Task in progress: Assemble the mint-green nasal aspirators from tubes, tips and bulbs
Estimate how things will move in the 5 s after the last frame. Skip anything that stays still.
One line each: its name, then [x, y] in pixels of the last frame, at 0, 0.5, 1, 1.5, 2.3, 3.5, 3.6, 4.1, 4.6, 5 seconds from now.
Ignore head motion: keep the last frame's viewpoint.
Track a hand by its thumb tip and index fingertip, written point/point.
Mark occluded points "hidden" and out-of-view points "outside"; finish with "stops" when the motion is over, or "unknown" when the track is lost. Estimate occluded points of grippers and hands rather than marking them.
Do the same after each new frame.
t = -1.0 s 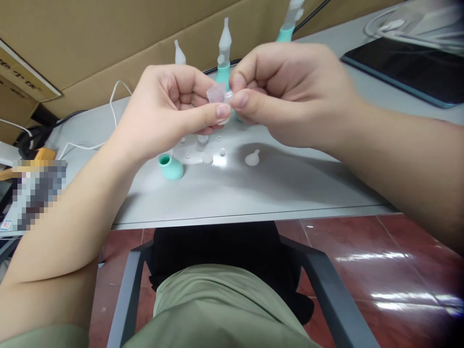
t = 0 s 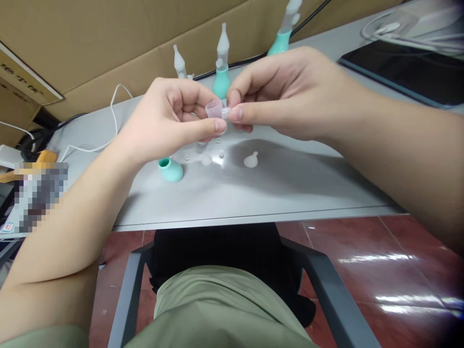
clear plastic tube with side port: [215, 111] [218, 116] [218, 121] [216, 117] [223, 115] [245, 134] stops
small clear valve plug: [226, 112] [231, 118] [248, 105] [257, 137] stops
white silicone tip: [251, 160] [251, 160] [251, 160] [251, 160] [251, 160] [251, 160] [249, 160] [237, 129] [222, 106] [222, 105]
left hand: [239, 128]/[220, 118] [226, 133]/[221, 125] [221, 143]/[220, 131] [219, 135]/[216, 122] [228, 132]/[215, 127] [218, 128]/[220, 118] [218, 130]/[220, 120] [243, 139]/[241, 124] [256, 117]/[232, 110] [243, 127]/[207, 119]
right hand: [215, 129]/[233, 118] [218, 132]/[236, 121] [227, 118]/[254, 109] [259, 138]/[252, 135] [217, 123]/[213, 112] [254, 157]/[245, 143] [249, 158]/[244, 150] [227, 131]/[244, 122] [216, 134]/[232, 94] [208, 141]/[232, 101]

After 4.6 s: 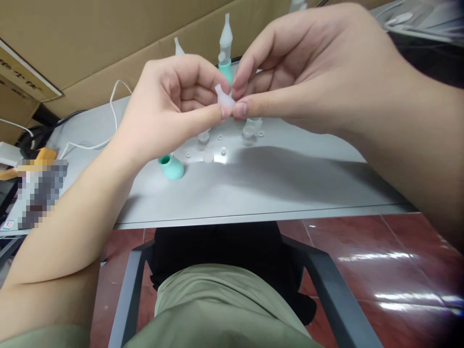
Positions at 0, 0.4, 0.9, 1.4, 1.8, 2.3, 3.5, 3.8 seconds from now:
white silicone tip: [225, 100] [226, 98] [226, 96] [229, 108] [224, 89] [224, 93] [230, 105] [231, 101]
left hand: [260, 112]/[235, 105] [247, 122]/[209, 115] [243, 114]/[233, 89] [238, 120]/[237, 105] [236, 112]/[227, 94] [232, 111]/[227, 96] [235, 123]/[240, 103] [230, 120]/[245, 99]
right hand: [219, 129]/[236, 88] [210, 138]/[235, 95] [208, 132]/[232, 97] [224, 135]/[238, 104] [215, 100]/[220, 89] [217, 104]/[227, 98] [223, 111]/[238, 97] [231, 106]/[235, 85]

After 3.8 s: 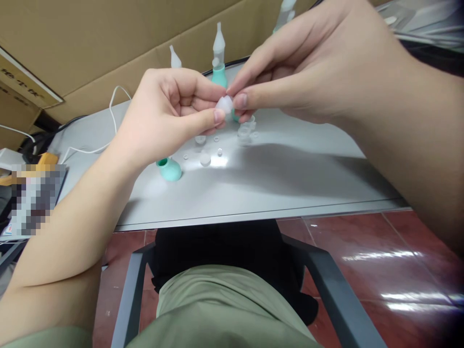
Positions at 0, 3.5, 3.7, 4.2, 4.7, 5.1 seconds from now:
white silicone tip: [225, 105] hidden hidden [246, 154] stops
left hand: [225, 122]/[238, 103] [216, 151]/[225, 161] [220, 146]/[231, 158] unknown
right hand: [226, 109]/[229, 90] [270, 123]/[273, 126] [258, 142]/[258, 145] [267, 145]/[250, 159] [226, 113]/[230, 117] [182, 132]/[185, 140]

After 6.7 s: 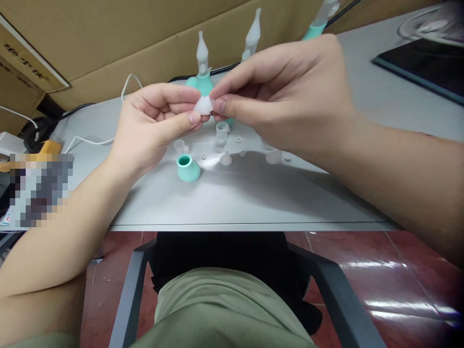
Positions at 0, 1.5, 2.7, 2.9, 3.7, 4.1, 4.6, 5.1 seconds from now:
white silicone tip: [204, 105] [209, 122] [178, 107] [180, 130] [186, 129] hidden hidden hidden
clear plastic tube with side port: [181, 147] [181, 147] [181, 147] [181, 147] [183, 146] [184, 142] [199, 128] [201, 128]
small clear valve plug: [204, 157] [204, 157] [204, 157] [204, 157] [203, 156] [200, 142] [200, 119] [203, 122]
left hand: [207, 119]/[194, 99] [206, 144]/[196, 124] [180, 124]/[172, 95] [185, 147]/[181, 127] [176, 154]/[183, 151] [183, 148]/[183, 151] [204, 138]/[199, 131] [210, 135]/[201, 134]
right hand: [209, 103]/[209, 104] [197, 134]/[214, 117] [205, 126]/[210, 129] [205, 150]/[219, 158] [214, 150]/[219, 162] [206, 136]/[202, 147] [206, 111]/[190, 118] [206, 112]/[196, 118]

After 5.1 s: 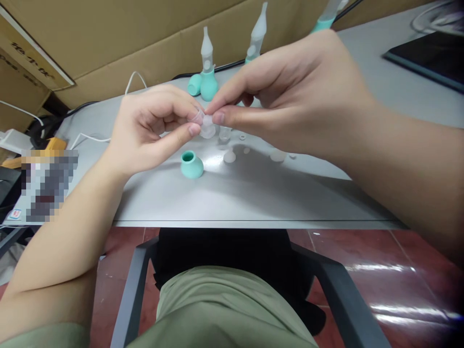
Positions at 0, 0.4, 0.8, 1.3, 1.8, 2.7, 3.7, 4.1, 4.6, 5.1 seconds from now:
clear plastic tube with side port: [205, 124] [208, 123] [210, 122] [209, 109] [211, 115] [216, 107] [221, 99] [217, 106] [216, 116] [212, 127]
mint-green bulb: [191, 164] [191, 164] [191, 164] [191, 164] [191, 164] [191, 164] [189, 138] [199, 143] [200, 150] [199, 156]
small clear valve plug: [207, 117] [209, 117] [210, 115] [211, 103] [211, 105] [213, 108] hidden hidden hidden hidden
left hand: [215, 131]/[206, 129] [306, 171]/[277, 122] [284, 193]/[284, 123] [218, 111]/[208, 119] [201, 115]/[212, 127] [211, 132]/[212, 102] [213, 158]/[211, 138] [229, 150]/[209, 161] [249, 162]/[209, 164] [246, 159]/[212, 171]
right hand: [211, 107]/[200, 114] [213, 108]/[204, 115] [213, 106]/[207, 115] [211, 113]/[207, 112] [213, 116]/[215, 116] [212, 113]/[200, 96] [220, 105]/[220, 81] [209, 98]/[214, 98] [209, 112]/[210, 117] [202, 137]/[215, 123]

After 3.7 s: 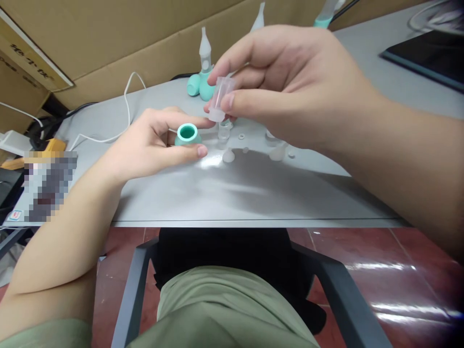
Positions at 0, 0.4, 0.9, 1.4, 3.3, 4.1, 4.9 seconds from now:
white silicone tip: hidden hidden hidden [188, 125] [185, 129] [218, 106] [219, 105]
clear plastic tube with side port: [220, 99] [216, 106] [215, 117] [212, 127] [166, 88] [205, 121] [208, 124]
mint-green bulb: [188, 138] [198, 142] [200, 150] [198, 156] [164, 130] [188, 149] [190, 155]
left hand: [213, 158]/[211, 138] [229, 150]/[209, 161] [249, 161]/[208, 164] [246, 158]/[212, 170] [190, 88]/[175, 120] [228, 123]/[193, 153] [233, 127]/[201, 157]
right hand: [219, 105]/[219, 81] [209, 98]/[213, 98] [208, 112]/[210, 117] [202, 137]/[215, 123] [187, 129]/[187, 135] [215, 101]/[216, 97] [213, 106]/[216, 100]

